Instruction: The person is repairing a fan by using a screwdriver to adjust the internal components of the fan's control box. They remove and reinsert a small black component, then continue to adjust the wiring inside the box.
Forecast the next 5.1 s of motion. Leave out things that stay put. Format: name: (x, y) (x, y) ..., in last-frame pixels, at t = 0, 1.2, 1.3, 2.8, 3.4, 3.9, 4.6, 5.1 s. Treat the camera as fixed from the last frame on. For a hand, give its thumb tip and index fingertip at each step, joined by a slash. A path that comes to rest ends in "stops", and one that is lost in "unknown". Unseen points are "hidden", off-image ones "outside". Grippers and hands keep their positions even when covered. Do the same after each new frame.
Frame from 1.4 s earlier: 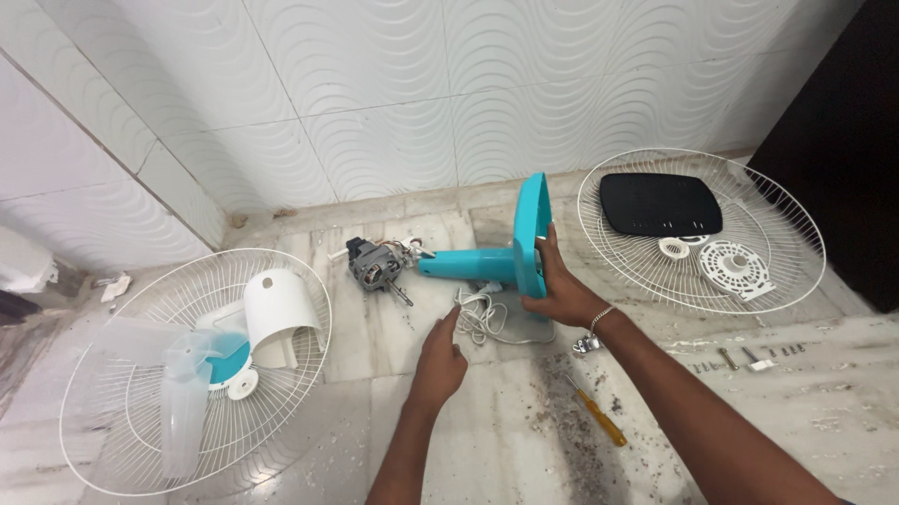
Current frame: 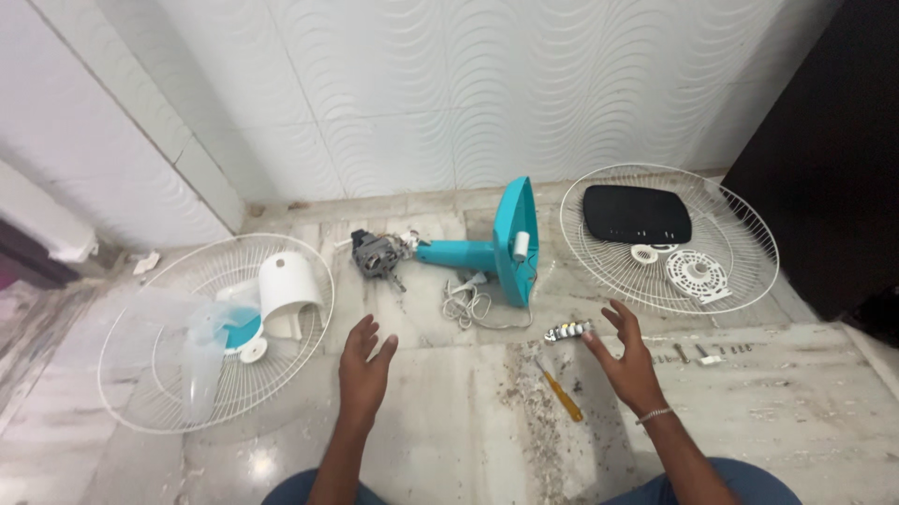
teal fan base: (508, 245) (508, 245) (508, 245) (508, 245) (495, 266) (480, 272) (474, 287) (478, 285)
black push-button switch block: (567, 331) (567, 331) (567, 331) (572, 340) (569, 340) (576, 308) (596, 300) (575, 298)
left hand: (394, 339)/(371, 316) (295, 345)/(334, 322) (293, 343)/(331, 322) (543, 255)/(489, 213) (483, 277)/(469, 253) (448, 274)/(443, 258) (434, 276)/(431, 263) (438, 280)/(433, 260)
right hand: (588, 338)/(614, 304) (699, 296)/(638, 285) (696, 298)/(639, 288) (586, 350)/(580, 323) (590, 347)/(578, 326) (589, 319)/(593, 309) (621, 309)/(598, 310) (596, 310)/(577, 311)

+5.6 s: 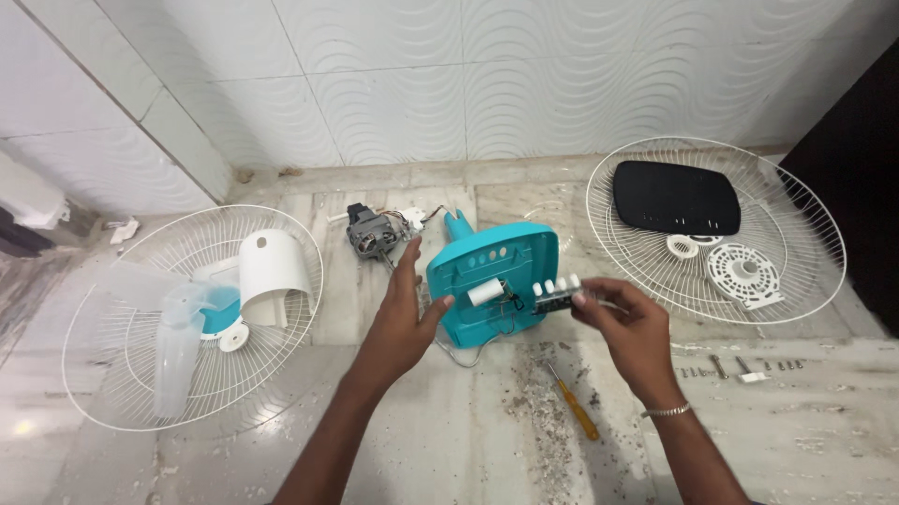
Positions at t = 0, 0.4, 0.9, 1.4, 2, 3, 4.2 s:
black push-button switch block: (558, 296) (548, 286) (588, 257) (495, 292) (491, 280) (485, 272) (491, 270)
left hand: (448, 300)/(414, 241) (464, 279)/(445, 227) (441, 270)/(460, 241) (438, 269)/(453, 247) (482, 299)/(459, 252) (467, 287)/(450, 250) (467, 290)/(457, 246)
right hand: (584, 300)/(584, 285) (579, 268)/(566, 263) (622, 250)/(597, 259) (534, 281)/(531, 282) (522, 276)/(517, 273) stops

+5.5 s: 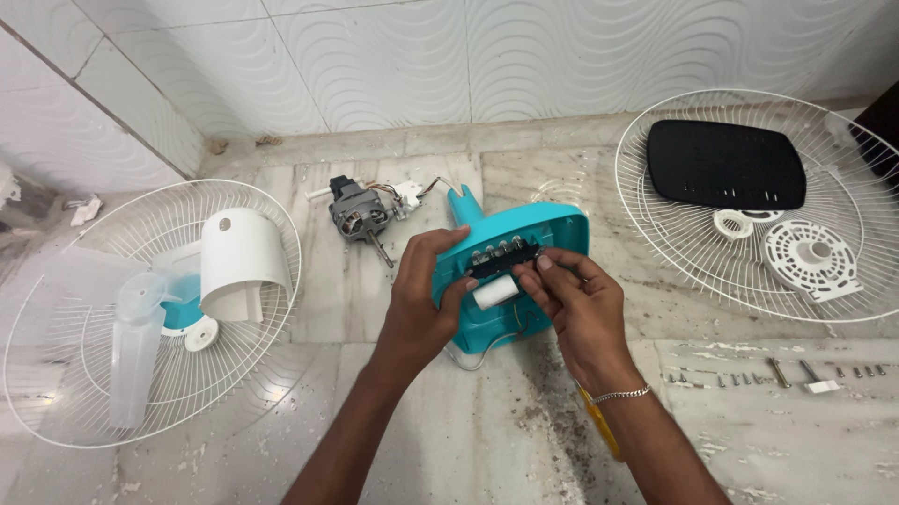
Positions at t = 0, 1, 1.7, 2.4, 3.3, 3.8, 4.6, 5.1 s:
left hand: (471, 281)/(465, 230) (472, 283)/(465, 232) (472, 283)/(464, 232) (471, 282)/(461, 233) (477, 277)/(458, 235) (472, 280)/(452, 236) stops
right hand: (547, 264)/(539, 254) (546, 260)/(538, 252) (544, 261)/(537, 251) (544, 260)/(536, 252) (559, 261)/(549, 255) (757, 299)/(744, 296) (669, 388)/(675, 381) (670, 388)/(675, 381)

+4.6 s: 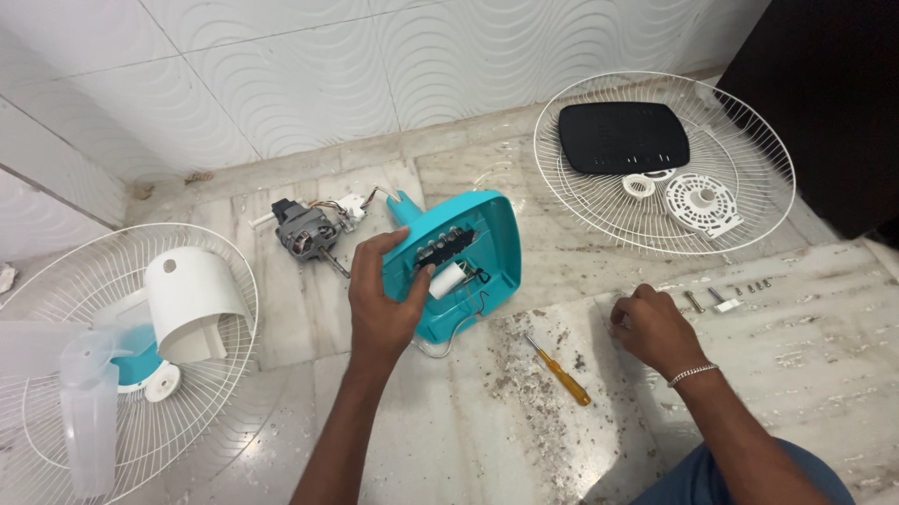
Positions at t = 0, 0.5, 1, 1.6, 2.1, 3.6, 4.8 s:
small metal screw: hidden hidden (583, 300) (485, 233) stops
right hand: (614, 331)/(618, 324) (615, 331)/(618, 324) (587, 305)/(591, 298) (490, 239)/(489, 231) (490, 241)/(489, 231) (486, 232)/(486, 241) (557, 370)/(564, 355)

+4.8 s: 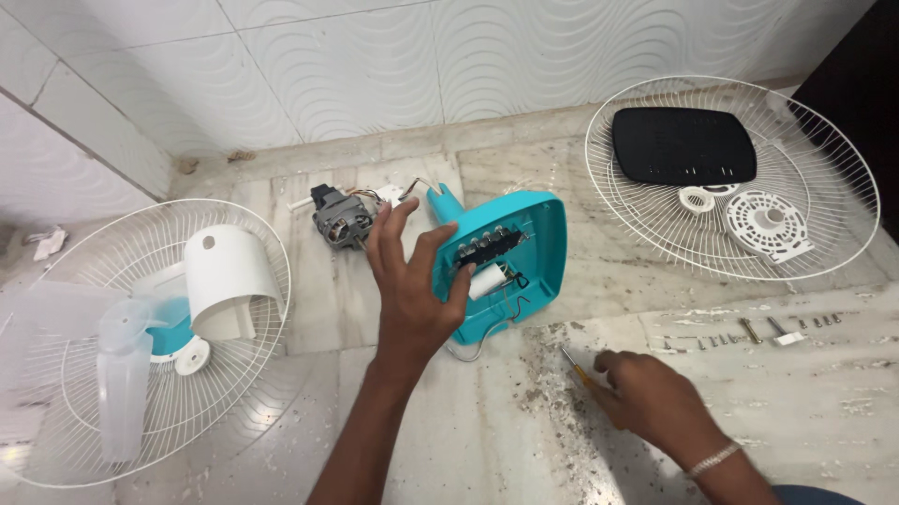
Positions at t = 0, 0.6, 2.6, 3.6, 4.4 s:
yellow-handled screwdriver: (586, 380) (585, 289) (576, 270) stops
left hand: (468, 268)/(452, 230) (464, 268)/(454, 228) (466, 267)/(465, 216) stops
right hand: (592, 388)/(600, 372) (585, 304)/(583, 290) (563, 276)/(566, 257) (586, 269)/(561, 277) (563, 274)/(564, 263)

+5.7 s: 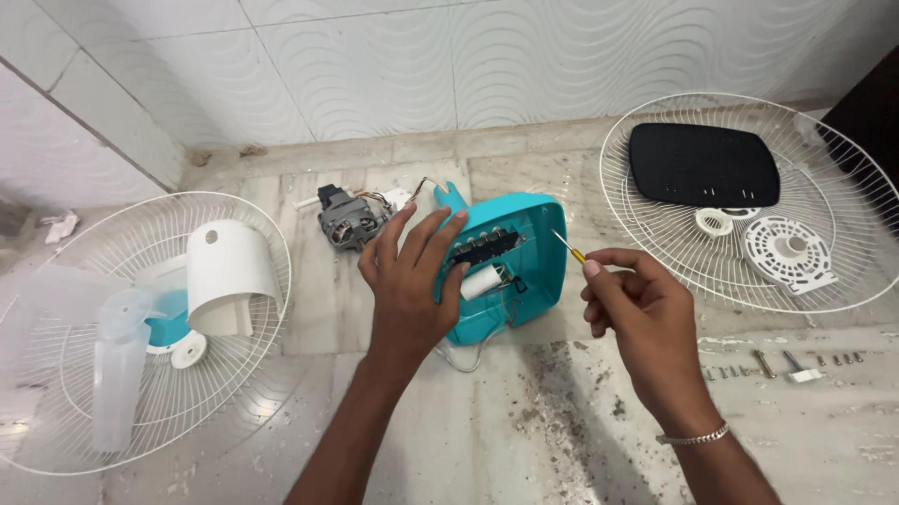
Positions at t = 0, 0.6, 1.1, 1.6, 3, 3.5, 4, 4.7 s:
yellow-handled screwdriver: (587, 264) (569, 278) (570, 278) (560, 287) (583, 267) (559, 276) (560, 278) (570, 277)
right hand: (590, 269)/(584, 260) (558, 283)/(567, 266) (559, 283)/(568, 266) (546, 288)/(557, 276) (568, 266)/(578, 259) (552, 285)/(558, 263) (548, 281)/(556, 275) (555, 276)/(565, 267)

